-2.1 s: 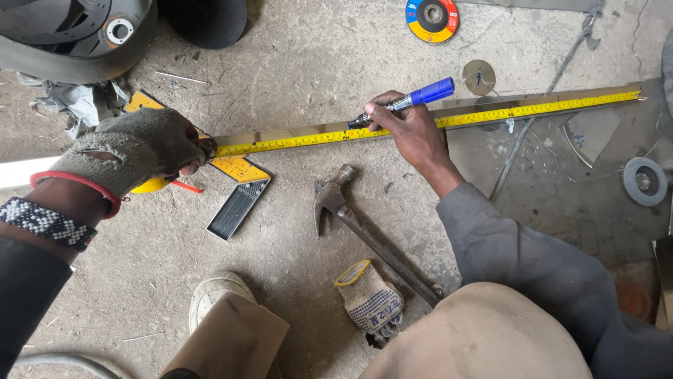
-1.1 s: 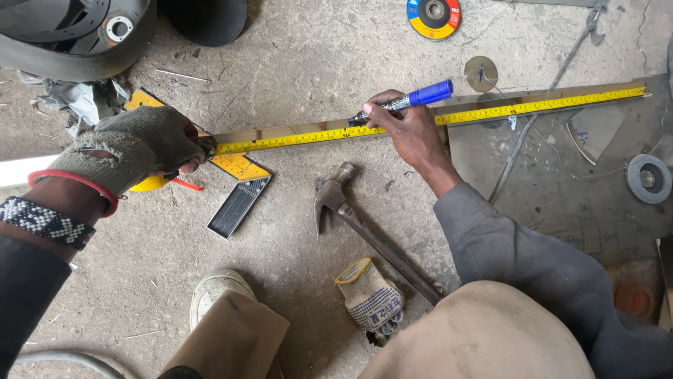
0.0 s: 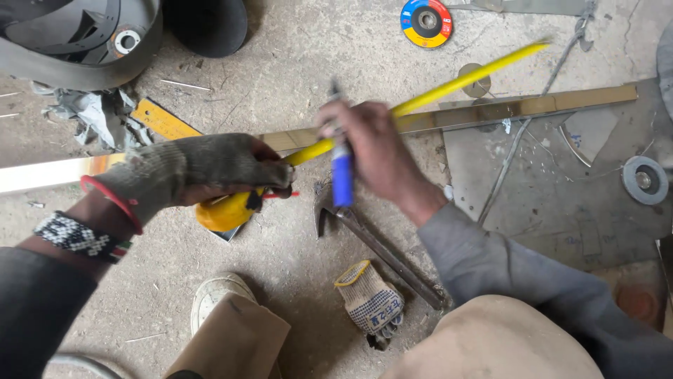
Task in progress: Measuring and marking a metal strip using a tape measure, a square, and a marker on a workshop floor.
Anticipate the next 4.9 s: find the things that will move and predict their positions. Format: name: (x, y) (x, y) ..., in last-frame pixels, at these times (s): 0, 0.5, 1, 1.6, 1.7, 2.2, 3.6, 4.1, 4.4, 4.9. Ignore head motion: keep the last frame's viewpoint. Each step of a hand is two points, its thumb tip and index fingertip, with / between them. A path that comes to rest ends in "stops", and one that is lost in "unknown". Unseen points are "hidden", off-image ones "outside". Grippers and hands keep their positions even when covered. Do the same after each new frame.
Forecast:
blue-capped marker: (341, 147) (285, 175) (278, 193) (392, 136) (416, 129) (369, 157) (381, 156) (429, 125) (394, 124) (385, 128)
yellow tape measure: (226, 208) (217, 228) (250, 257) (290, 266) (297, 268) stops
yellow try square with black handle: (187, 135) (187, 135) (204, 152) (366, 261) (368, 192) (339, 102) (352, 98) stops
long shiny metal strip: (305, 138) (305, 138) (305, 138) (305, 138) (317, 139) (326, 133) (323, 137) stops
left hand: (285, 178)/(282, 182) (268, 196)/(264, 190) (254, 211)/(232, 182) (343, 306)/(363, 241) (351, 266)/(375, 205) (339, 177)/(353, 140) (331, 172)/(336, 138) stops
right hand: (333, 125)/(330, 124) (291, 145)/(290, 139) (265, 184)/(268, 179) (381, 113)/(380, 115) (400, 109)/(406, 112) (357, 147)/(376, 137) (369, 154)/(386, 143) (398, 113)/(393, 103) (365, 122)/(361, 116) (356, 130)/(353, 123)

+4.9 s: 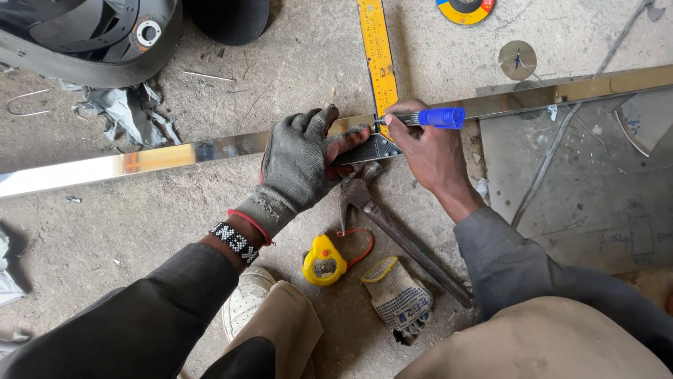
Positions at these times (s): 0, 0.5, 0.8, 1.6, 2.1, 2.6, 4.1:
blue-capped marker: (421, 118) (416, 110) (435, 140) (437, 150) (406, 141) (476, 114) (453, 128)
yellow try square with black handle: (384, 89) (384, 90) (385, 93) (401, 102) (359, 95) stops
left hand: (358, 167)/(363, 134) (359, 168)/(365, 134) (362, 165)/(366, 132) (317, 134)/(306, 139) (342, 168)/(373, 128) (346, 163)/(375, 124) (345, 169)/(373, 129)
right hand: (389, 120)/(386, 112) (394, 119)/(391, 119) (417, 130)/(421, 118) (426, 146)/(435, 137) (404, 134)/(409, 125) (446, 106)/(441, 103) (429, 127)/(421, 109)

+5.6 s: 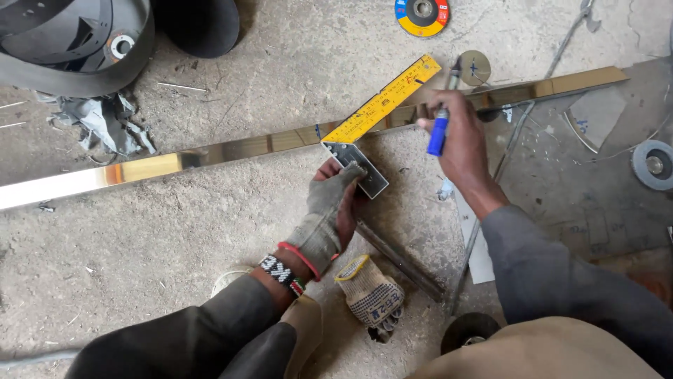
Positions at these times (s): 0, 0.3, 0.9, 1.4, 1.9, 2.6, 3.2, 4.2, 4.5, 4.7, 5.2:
blue-capped marker: (444, 108) (443, 92) (439, 104) (439, 95) (399, 66) (347, 76) (337, 86) (330, 78) (328, 78) (329, 83) (327, 90)
yellow try square with black handle: (370, 111) (367, 96) (378, 119) (370, 114) (362, 111) (357, 108) (359, 98) stops
left hand: (364, 170)/(349, 164) (354, 148)/(353, 142) (349, 159)/(350, 174) (342, 160)/(340, 163) (344, 154)/(345, 150) (345, 143)/(343, 143) stops
right hand: (418, 122)/(428, 104) (423, 111)/(434, 91) (422, 130)/(426, 104) (415, 116)/(424, 96) (375, 75)/(373, 72) (325, 88)/(332, 91) (313, 102)/(334, 110) (316, 97)/(344, 98) (317, 97)/(344, 96) (311, 102)/(342, 104) (311, 111)/(346, 112)

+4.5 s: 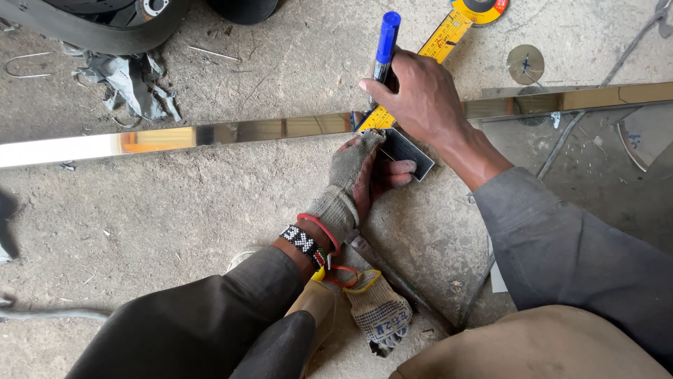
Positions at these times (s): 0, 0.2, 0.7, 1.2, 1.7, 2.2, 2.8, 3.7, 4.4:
blue-capped marker: (381, 63) (381, 69) (377, 77) (384, 75) (392, 60) (470, 66) (451, 102) (505, 114) (432, 143)
yellow try square with black handle: (406, 91) (405, 89) (407, 90) (408, 89) (407, 90) (401, 92) (340, 94) (380, 121) (386, 118)
long shiny metal strip: (329, 123) (329, 123) (329, 123) (329, 123) (329, 123) (329, 123) (344, 130) (364, 143) (369, 141)
left hand: (383, 133)/(384, 134) (385, 134)/(387, 133) (385, 133)/(388, 134) (385, 133)/(388, 134) (384, 133)/(388, 130) (378, 137)/(376, 136) (324, 116)/(312, 91) (360, 176)/(370, 168) (368, 184)/(383, 169)
right hand: (364, 83)/(394, 86) (358, 88)/(392, 94) (356, 98)/(393, 103) (360, 92)/(398, 97) (368, 79)/(403, 87) (443, 47)/(441, 38) (457, 121)/(443, 117) (485, 107)/(464, 97) (413, 147)/(407, 134)

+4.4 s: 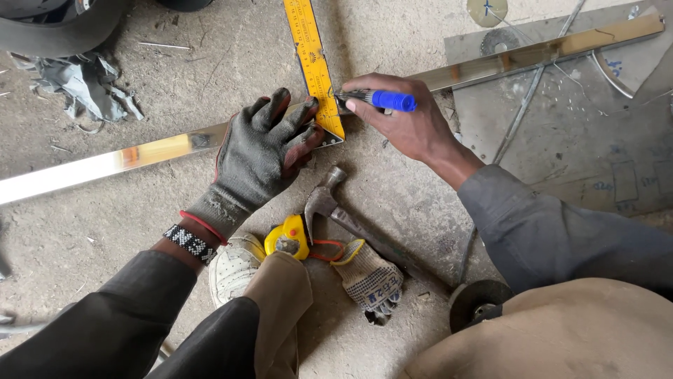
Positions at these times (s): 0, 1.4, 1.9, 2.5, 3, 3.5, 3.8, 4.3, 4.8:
blue-capped marker: (375, 98) (385, 82) (387, 109) (398, 101) (398, 113) (413, 102) (416, 95) (392, 100) (381, 113)
yellow try square with black handle: (317, 76) (311, 80) (251, 105) (236, 106) (265, 131) (276, 117) stops
long shiny metal strip: (313, 107) (312, 109) (314, 115) (317, 141) stops
left hand: (312, 149)/(325, 131) (296, 147)/(311, 125) (292, 176)/(284, 146) (289, 174)/(262, 129) (323, 186)/(311, 142) (327, 182)/(321, 139) stops
right hand: (356, 105)/(349, 93) (375, 101)/(368, 82) (383, 118)/(383, 120) (385, 120)/(389, 118) (378, 143)/(386, 129) (381, 120)/(384, 92) (392, 88)/(385, 86) (365, 104)/(375, 98) (353, 118)/(360, 114)

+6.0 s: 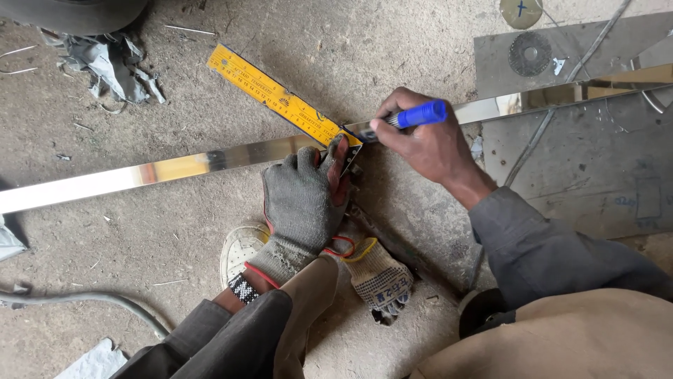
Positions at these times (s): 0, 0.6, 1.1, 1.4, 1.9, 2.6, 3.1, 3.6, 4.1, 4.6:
blue-capped marker: (403, 119) (397, 116) (403, 108) (398, 112) (394, 113) (398, 119) (402, 124) (389, 120) (412, 115) (403, 116)
yellow try square with black handle: (298, 111) (270, 105) (298, 106) (299, 107) (298, 107) (298, 110) (298, 113) (296, 110) (299, 111) (235, 82)
left hand: (346, 174)/(342, 133) (316, 178)/(314, 135) (344, 175)/(340, 133) (346, 173)/(340, 132) (347, 173)/(339, 131) (347, 175)/(340, 133) (346, 175)/(339, 134) (346, 177)/(338, 134) (346, 176)/(339, 132) (289, 162)/(272, 109)
right hand: (374, 122)/(378, 119) (366, 123)/(358, 104) (375, 111)/(369, 104) (370, 113)/(361, 106) (365, 115)/(359, 107) (367, 121)/(363, 117) (373, 125)/(370, 125) (359, 123)/(354, 114) (383, 121)/(380, 120) (399, 144)/(396, 133)

